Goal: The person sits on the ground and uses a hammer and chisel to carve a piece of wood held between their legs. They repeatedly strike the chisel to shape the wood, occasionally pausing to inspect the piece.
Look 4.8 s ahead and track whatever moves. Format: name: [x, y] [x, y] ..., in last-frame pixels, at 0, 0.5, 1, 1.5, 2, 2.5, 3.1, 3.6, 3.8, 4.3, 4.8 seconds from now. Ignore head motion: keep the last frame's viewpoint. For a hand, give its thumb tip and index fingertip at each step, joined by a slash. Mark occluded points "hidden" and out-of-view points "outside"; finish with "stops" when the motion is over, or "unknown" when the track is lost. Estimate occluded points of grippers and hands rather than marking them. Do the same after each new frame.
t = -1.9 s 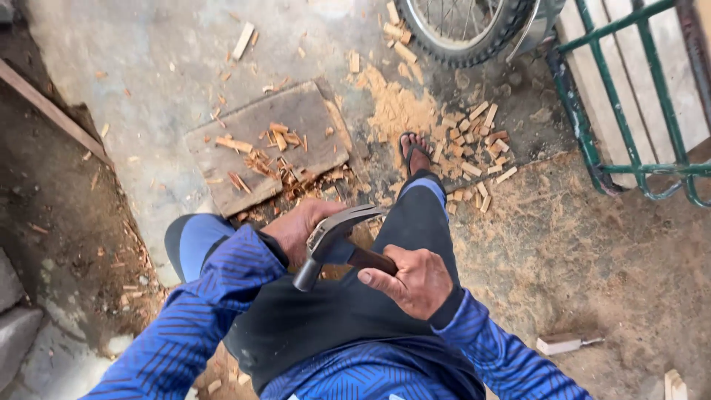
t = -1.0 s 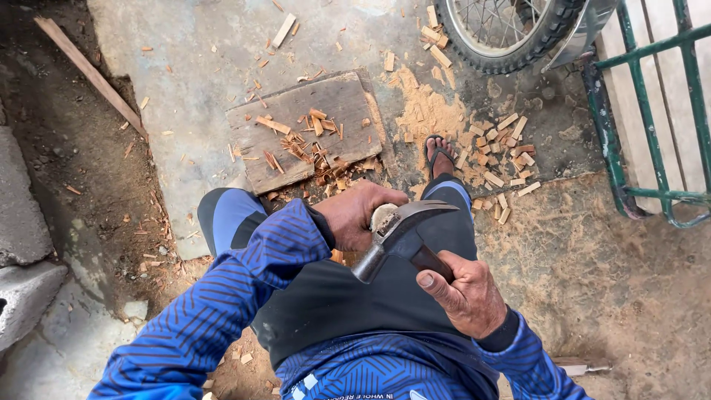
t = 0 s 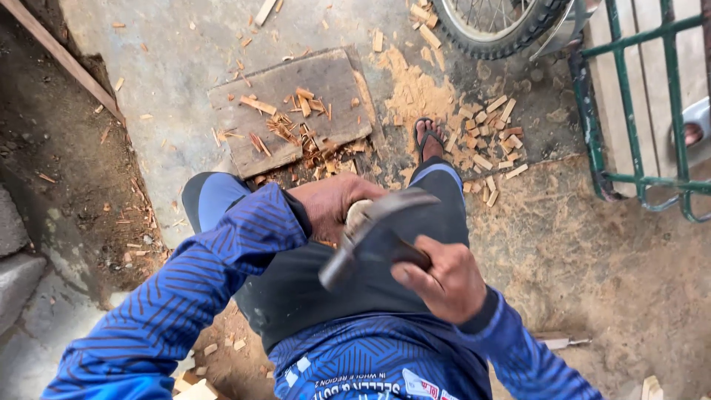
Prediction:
claw hammer with dark wooden handle: [387, 244] [375, 249] [425, 246] [459, 310] [461, 303] [457, 280] [449, 273] [439, 276] [378, 275] [457, 328] [438, 287]
chisel with round wooden handle: [359, 217] [345, 219] [354, 178] [347, 234] [355, 231] [352, 223] [344, 213] [337, 210] [342, 204] [348, 225] [346, 222]
left hand: [358, 256]/[396, 223] [353, 252]/[374, 227] [382, 198]/[375, 180] [366, 284]/[369, 267] [374, 277]/[377, 259] [371, 264]/[375, 243] [365, 252]/[366, 233] [355, 250]/[356, 232] [363, 249]/[369, 230] [362, 278]/[370, 265] [358, 274]/[366, 256]
right hand: [397, 279]/[412, 276] [384, 281]/[411, 280] [418, 280]/[426, 269] [404, 333]/[413, 329] [389, 326]/[398, 325] [386, 310]/[405, 307] [366, 302]/[391, 301] [365, 304]/[386, 300] [363, 288]/[390, 271] [383, 346]/[389, 346] [360, 313]/[384, 313]

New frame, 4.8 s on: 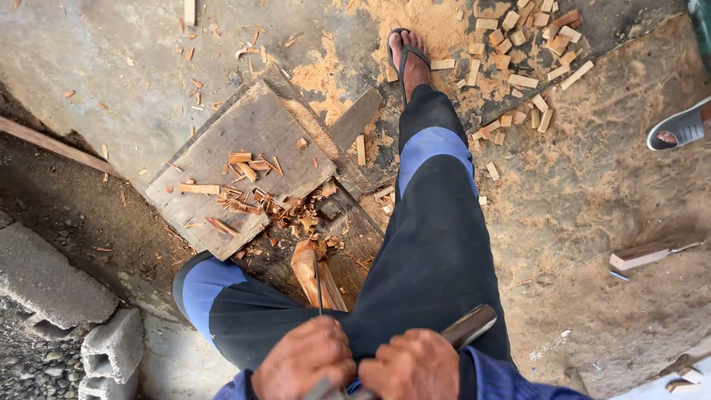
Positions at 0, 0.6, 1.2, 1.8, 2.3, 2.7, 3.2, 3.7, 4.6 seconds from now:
claw hammer with dark wooden handle: [453, 337] [359, 388] [451, 352] [523, 374] [548, 394] [540, 340] [537, 345] [542, 343] [503, 335]
chisel with round wooden handle: [322, 320] [318, 318] [314, 329] [382, 324] [325, 327] [351, 315] [385, 252] [398, 250] [387, 258]
left hand: [344, 390]/[349, 367] [334, 392]/[340, 366] [334, 382]/[335, 355] [406, 389]/[411, 376] [370, 381]/[344, 316] [396, 366]/[381, 301] [419, 291]/[398, 248] [426, 287]/[408, 247] [411, 292]/[396, 257]
right hand: [367, 390]/[393, 386] [366, 388]/[384, 385] outside/[386, 389] [487, 377]/[486, 372] outside/[483, 380] [502, 356]/[502, 348] [499, 357]/[496, 345] [504, 362]/[500, 347] [524, 367]/[485, 331]

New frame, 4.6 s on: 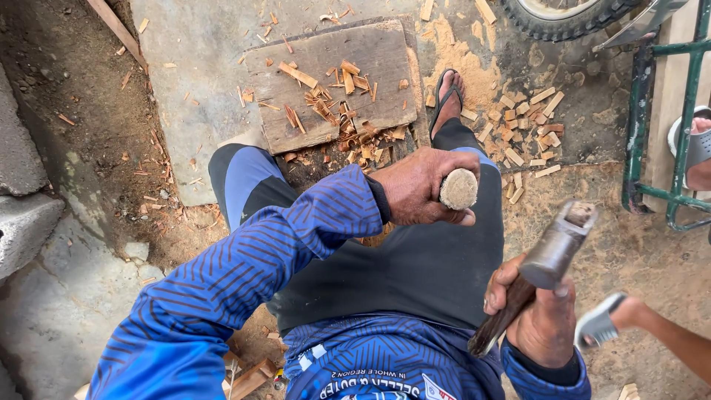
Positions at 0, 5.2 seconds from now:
chisel with round wooden handle: [458, 190] [394, 253]
left hand: [469, 223]/[466, 191] [429, 298]/[423, 277]

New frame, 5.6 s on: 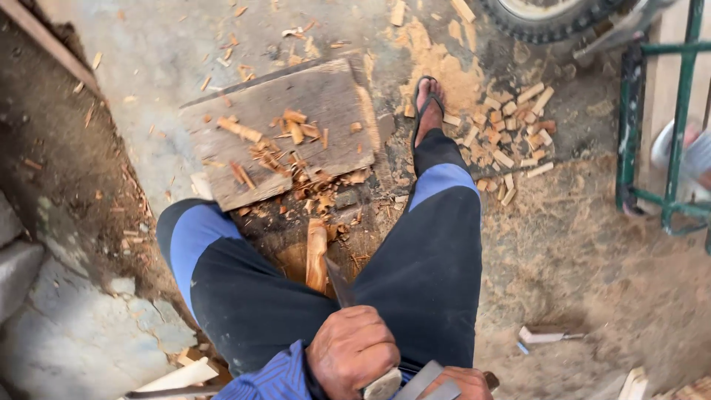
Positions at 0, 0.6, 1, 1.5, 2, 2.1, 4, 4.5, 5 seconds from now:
claw hammer with dark wooden handle: [433, 387] [483, 375] [469, 364] [464, 370] [476, 380] [472, 375] hidden [407, 399] outside
chisel with round wooden handle: [358, 322] [355, 308] [352, 308] [347, 312] [351, 311] [349, 311] [367, 341] [352, 336] [351, 332]
left hand: [390, 387]/[389, 361] [386, 368]/[373, 357] [375, 369]/[365, 357] [368, 369]/[363, 357] [382, 376]/[368, 358] [379, 372]/[366, 354] outside/[393, 384] outside/[370, 381] outside/[363, 377]
right hand: [436, 383]/[440, 384] [417, 375]/[424, 384] [387, 392]/[406, 392] [378, 396]/[395, 398] outside outside/[397, 399] unknown

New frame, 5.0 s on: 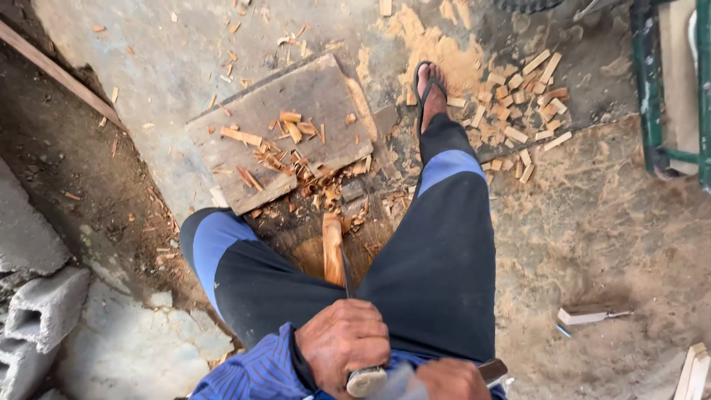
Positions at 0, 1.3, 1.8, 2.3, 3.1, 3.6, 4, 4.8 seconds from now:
claw hammer with dark wooden handle: [411, 389] [383, 389] [381, 387] [382, 384] [491, 373] [478, 373] [484, 369] [380, 365]
chisel with round wooden handle: [354, 317] [350, 310] [349, 311] [351, 306] [359, 302] [357, 287] [354, 289] [345, 292]
left hand: [367, 387]/[367, 360] [353, 386]/[361, 354] [358, 378]/[363, 350] [358, 377]/[362, 348] [392, 372]/[388, 359] [372, 354]/[366, 338] [368, 350]/[357, 341] [348, 364]/[351, 339]
right hand: [427, 380]/[430, 382] [401, 388]/[418, 390] [400, 387]/[422, 384] [398, 388]/[421, 384] [416, 389]/[425, 394] [397, 387]/[412, 388] [392, 384]/[407, 389] [378, 386]/[408, 376]

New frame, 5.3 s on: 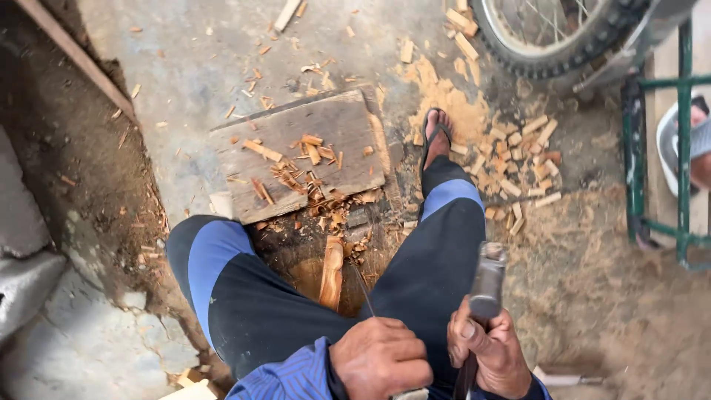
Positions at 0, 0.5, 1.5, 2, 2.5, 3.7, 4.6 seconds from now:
claw hammer with dark wooden handle: [481, 311] [475, 328] [491, 379] [475, 372] [423, 334] [356, 317] [383, 305]
chisel with round wooden handle: [380, 331] [341, 281] [356, 262] [355, 290] [345, 298] hidden hidden
left hand: [406, 395]/[407, 374] [384, 332]/[372, 268] [404, 293]/[374, 255] [397, 311]/[370, 280] [381, 306]/[360, 287] [358, 298]/[363, 269] [374, 313]/[379, 279]
right hand: [457, 329]/[454, 333] [432, 350]/[442, 348] [444, 389]/[449, 383] [431, 388]/[439, 377] [440, 380]/[412, 327] [372, 364]/[409, 336] [397, 357]/[418, 326]

